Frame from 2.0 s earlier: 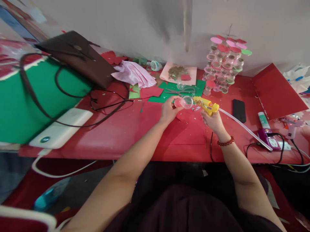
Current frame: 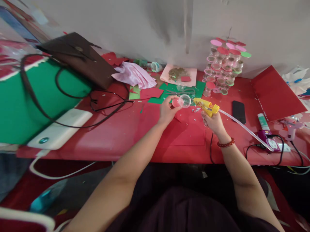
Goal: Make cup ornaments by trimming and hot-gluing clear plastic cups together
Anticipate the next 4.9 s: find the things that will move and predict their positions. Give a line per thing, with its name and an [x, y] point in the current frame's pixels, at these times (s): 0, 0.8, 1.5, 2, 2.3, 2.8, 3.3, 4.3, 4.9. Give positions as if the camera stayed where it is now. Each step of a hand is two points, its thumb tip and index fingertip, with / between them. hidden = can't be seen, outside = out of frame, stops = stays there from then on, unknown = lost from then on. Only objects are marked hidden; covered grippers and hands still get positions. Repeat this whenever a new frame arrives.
yellow hot glue gun: [207, 106] [206, 107] [205, 107] [205, 108] [205, 108] [204, 109] [204, 108] [202, 110] [202, 111]
right hand: [197, 109]/[199, 110] [196, 110]/[199, 111] [197, 111]/[199, 113] [196, 112]/[197, 111] [196, 113]/[197, 111] [195, 114]/[195, 111] [195, 114]/[195, 112] [194, 115]/[194, 112] [193, 116]/[193, 111]

